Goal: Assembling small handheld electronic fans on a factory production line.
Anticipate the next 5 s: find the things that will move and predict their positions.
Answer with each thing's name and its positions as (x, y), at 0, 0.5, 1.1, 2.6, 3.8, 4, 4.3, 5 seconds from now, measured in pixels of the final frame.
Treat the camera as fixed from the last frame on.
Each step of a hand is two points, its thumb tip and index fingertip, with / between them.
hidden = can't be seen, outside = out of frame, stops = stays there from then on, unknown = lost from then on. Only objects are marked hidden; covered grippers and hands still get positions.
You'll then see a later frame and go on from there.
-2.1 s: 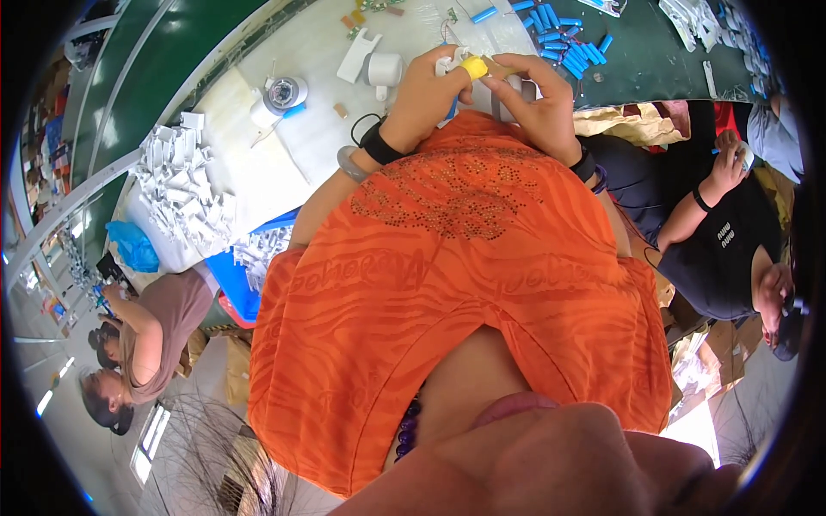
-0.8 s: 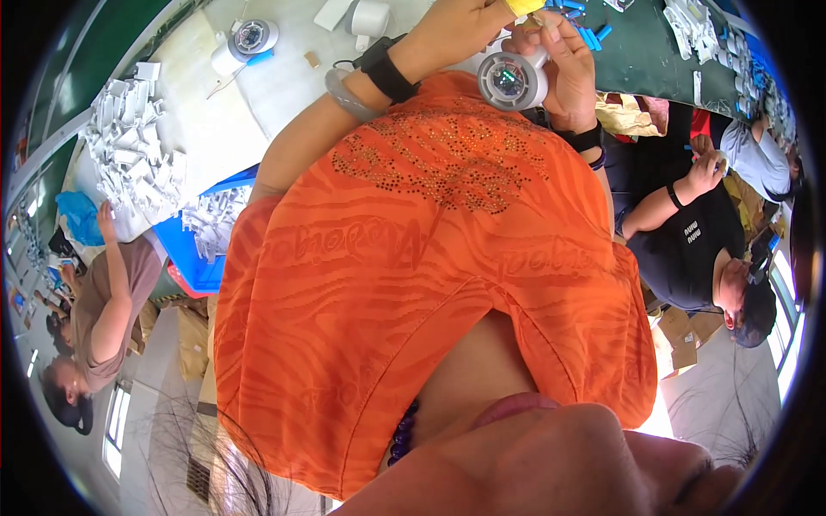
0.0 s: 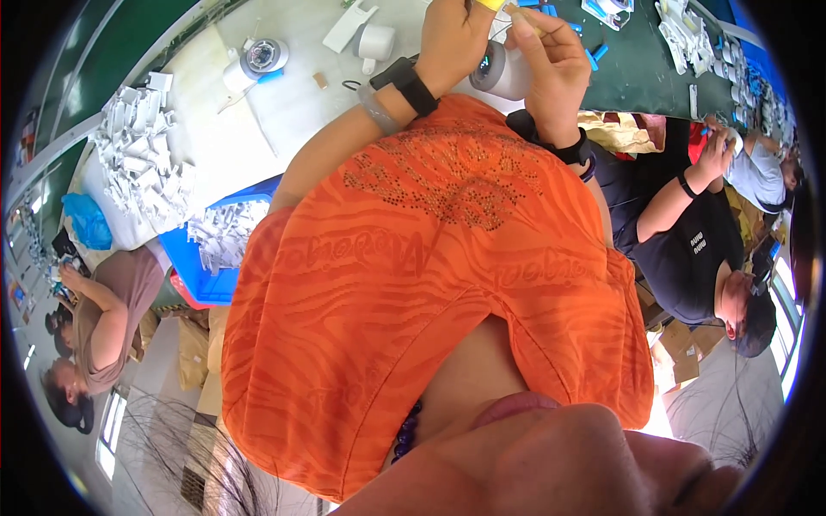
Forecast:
white fan head wired to open battery handle: (498, 70) (496, 71) (495, 80) (509, 100) (502, 69) (501, 69) (505, 50) (501, 51)
left hand: outside/(494, 0) outside (475, 1)/(491, 8) (470, 34)/(478, 32) (493, 67)/(506, 34) (493, 68)/(509, 34) (499, 65)/(510, 34) (501, 61)/(510, 35)
right hand: (517, 29)/(517, 16) (510, 31)/(513, 19) (511, 39)/(508, 27) (508, 63)/(508, 51) (512, 64)/(518, 51) stops

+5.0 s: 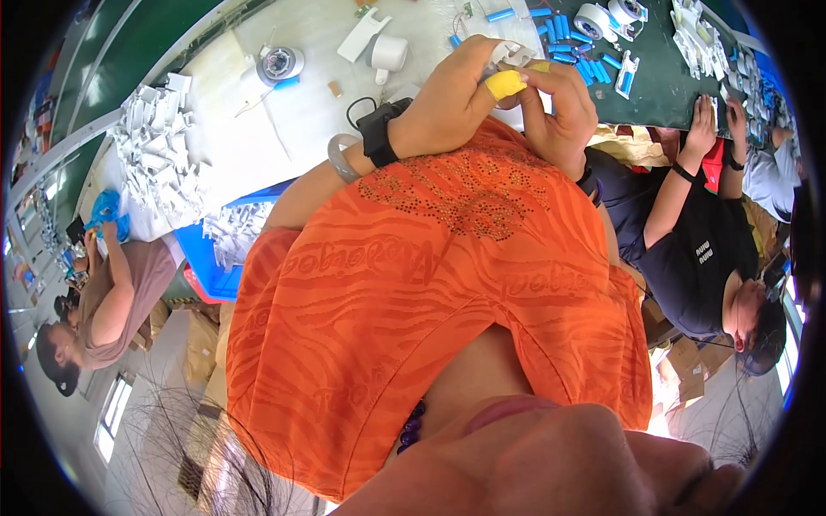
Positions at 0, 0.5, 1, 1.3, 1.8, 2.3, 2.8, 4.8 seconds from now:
white fan head wired to open battery handle: (508, 67) (515, 64) (514, 74) (511, 75) (519, 76) (535, 82) (528, 81) outside
left hand: (508, 78)/(518, 52) (501, 80)/(510, 68) (495, 80)/(503, 74) (486, 79)/(500, 71) (502, 51)/(520, 52) (521, 55)/(524, 48) (506, 58)/(506, 51) outside
right hand: (521, 80)/(523, 71) (508, 88)/(517, 82) (506, 98)/(516, 88) (502, 95)/(511, 91) (541, 81)/(546, 53) (551, 59)/(518, 53) (540, 55)/(514, 58) (456, 92)/(451, 80)

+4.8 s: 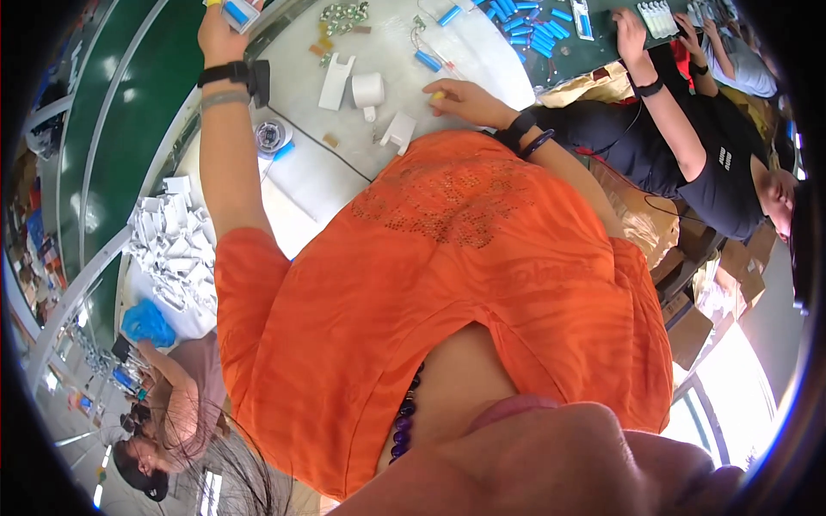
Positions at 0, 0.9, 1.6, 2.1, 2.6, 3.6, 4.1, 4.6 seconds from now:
white fan head wired to open battery handle: (240, 13) hidden (207, 35) stops
white fan head wired to open battery handle: outside outside outside outside outside (510, 46) (521, 29) (500, 1)
white fan head with dangling battery handle: (368, 90) (368, 63) (364, 96) (358, 100) (352, 104) stops
left hand: (213, 1)/outside (343, 52)/(368, 43) (347, 102)/(347, 76) (372, 97)/(365, 69) (500, 41)/(499, 26) (502, 65)/(496, 35) (513, 35)/(501, 5) (497, 4)/outside
right hand: (436, 104)/(426, 94) (437, 100)/(431, 92) (467, 89)/(460, 88) (558, 5)/outside outside (518, 49)/(517, 41) (546, 52)/(524, 43) (525, 11)/(522, 1)

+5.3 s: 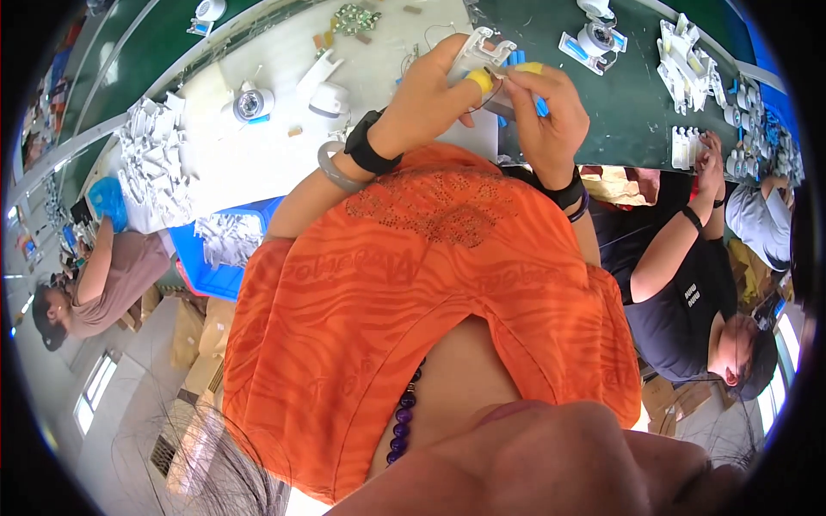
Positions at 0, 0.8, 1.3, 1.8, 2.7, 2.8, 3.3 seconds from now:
white fan head wired to open battery handle: (485, 64) (496, 65) (497, 64) (481, 62) outside outside hidden
left hand: (477, 83)/(492, 53) (482, 89)/(497, 58) (495, 88)/(496, 63) (476, 69)/(487, 64) outside outside outside
right hand: (509, 84)/(515, 73) (506, 84)/(511, 73) (506, 82)/(511, 70) (491, 78)/(497, 69) (585, 53)/(594, 39) (597, 54)/(608, 41) (588, 53)/(609, 38)

